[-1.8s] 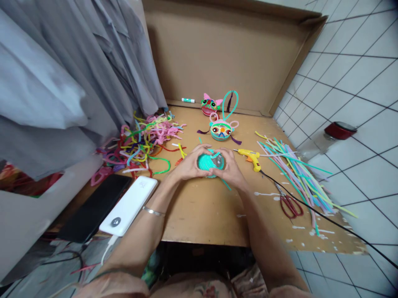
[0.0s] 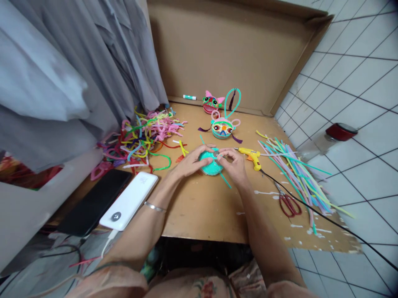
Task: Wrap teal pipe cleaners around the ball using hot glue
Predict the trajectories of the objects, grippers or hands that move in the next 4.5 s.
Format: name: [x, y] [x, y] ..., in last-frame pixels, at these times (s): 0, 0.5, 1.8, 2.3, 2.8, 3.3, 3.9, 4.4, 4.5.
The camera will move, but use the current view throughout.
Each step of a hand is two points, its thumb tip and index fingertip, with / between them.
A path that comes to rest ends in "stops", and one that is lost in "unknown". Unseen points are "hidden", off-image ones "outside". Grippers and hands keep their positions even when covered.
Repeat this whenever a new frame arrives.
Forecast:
clear ball wrapped in teal pipe cleaners: [211, 163] [211, 163] [212, 161] [214, 160] [216, 162] [212, 155] [206, 152] stops
yellow hot glue gun: [252, 155] [252, 155] [252, 155] [252, 155] [252, 155] [252, 155] [250, 153] [242, 127] [238, 128]
left hand: [213, 161]/[214, 155] [213, 157]/[214, 155] [217, 170]/[216, 154] [219, 173]/[217, 152] [219, 173]/[216, 155] [216, 166]/[207, 147] [212, 158]/[200, 142] stops
right hand: [218, 157]/[219, 159] [218, 158]/[218, 160] [220, 156]/[220, 158] [220, 154]/[221, 157] [219, 153]/[220, 155] [228, 151]/[226, 151] [246, 156]/[256, 158] [239, 138]/[248, 134] [235, 139]/[244, 134]

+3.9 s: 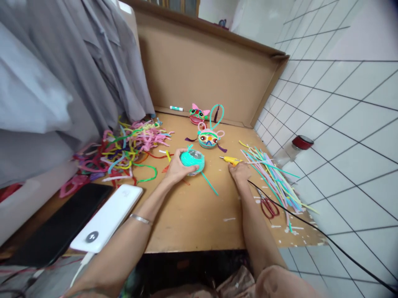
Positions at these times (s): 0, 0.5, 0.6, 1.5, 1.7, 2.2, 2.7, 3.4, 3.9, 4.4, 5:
yellow hot glue gun: [234, 161] [225, 138] [222, 139] [217, 148] stops
left hand: [198, 167]/[187, 152] [197, 167]/[187, 153] [197, 168]/[188, 153] [195, 176]/[194, 156] [195, 177]/[195, 157] stops
right hand: [231, 164]/[240, 165] [223, 148]/[230, 144] [219, 148]/[228, 145] [218, 157]/[223, 150] [218, 157]/[223, 150] [219, 157]/[222, 150] stops

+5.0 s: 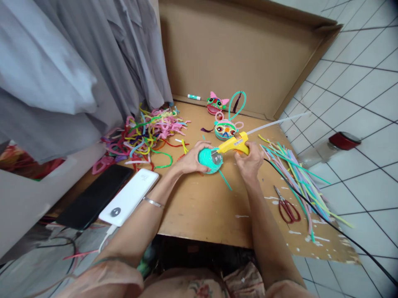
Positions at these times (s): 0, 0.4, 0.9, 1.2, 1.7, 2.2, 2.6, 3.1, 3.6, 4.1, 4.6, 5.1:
yellow hot glue gun: [236, 142] [236, 143] [236, 141] [236, 143] [236, 143] [236, 142] [236, 144] [240, 150] [239, 157] [244, 162] stops
right hand: [238, 153]/[242, 147] [239, 152]/[242, 147] [239, 152]/[242, 146] [238, 153]/[241, 147] [239, 152]/[242, 147] [239, 152]/[241, 146] [238, 153]/[241, 147] [240, 157]/[245, 153] [236, 154]/[244, 153] [220, 154]/[214, 154] [219, 156]/[212, 158] [217, 158]/[212, 160]

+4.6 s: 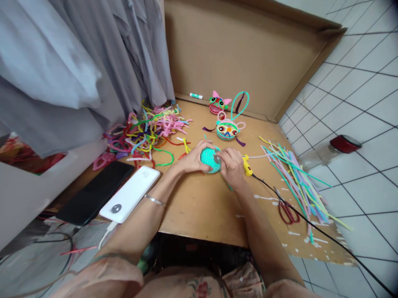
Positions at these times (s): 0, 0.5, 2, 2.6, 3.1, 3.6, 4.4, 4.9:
left hand: [210, 170]/[215, 150] [212, 171]/[215, 150] [210, 156]/[213, 151] stops
right hand: [221, 155]/[214, 158] [219, 158]/[213, 160] [224, 155]/[218, 151] [217, 158]/[210, 154] [226, 151]/[219, 144] [225, 153]/[218, 152] [219, 158]/[216, 157] [217, 159]/[212, 159]

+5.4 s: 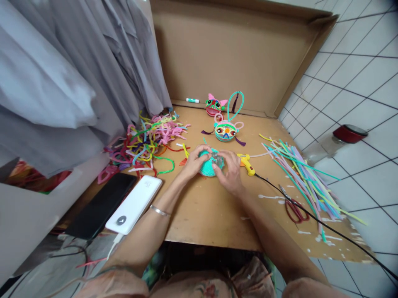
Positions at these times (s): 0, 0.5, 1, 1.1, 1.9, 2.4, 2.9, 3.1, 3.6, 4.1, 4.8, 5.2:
yellow hot glue gun: [245, 161] [245, 161] [245, 161] [245, 161] [245, 161] [245, 161] [245, 161] [245, 161] [242, 159] [248, 144] [236, 144] [234, 145]
left hand: [209, 156]/[210, 154] [209, 156]/[209, 154] [209, 154]/[211, 153] [212, 159]/[213, 153] [214, 163]/[214, 153] [215, 164]/[217, 154] stops
right hand: [214, 164]/[215, 156] [221, 157]/[216, 154] [207, 169]/[216, 152] [208, 168]/[217, 152] [218, 162]/[218, 154] [221, 159]/[217, 158] [220, 160]/[215, 159] [221, 159]/[216, 158] [235, 157]/[248, 158] [245, 151]/[252, 149] [236, 150]/[244, 146] [234, 151]/[242, 148]

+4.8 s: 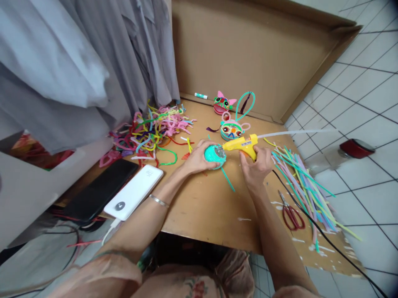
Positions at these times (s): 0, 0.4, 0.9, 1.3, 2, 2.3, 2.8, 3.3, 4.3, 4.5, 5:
yellow hot glue gun: [243, 145] [241, 146] [240, 147] [240, 146] [240, 146] [241, 146] [251, 144] [246, 157] [250, 164] stops
right hand: [242, 151]/[250, 147] [240, 151]/[247, 150] [239, 152]/[247, 150] [239, 152]/[247, 151] [239, 153]/[245, 151] [240, 152]/[247, 151] [247, 150]/[254, 151] [244, 158]/[252, 159] [227, 160]/[219, 154] [226, 160]/[218, 155] [223, 161]/[217, 155]

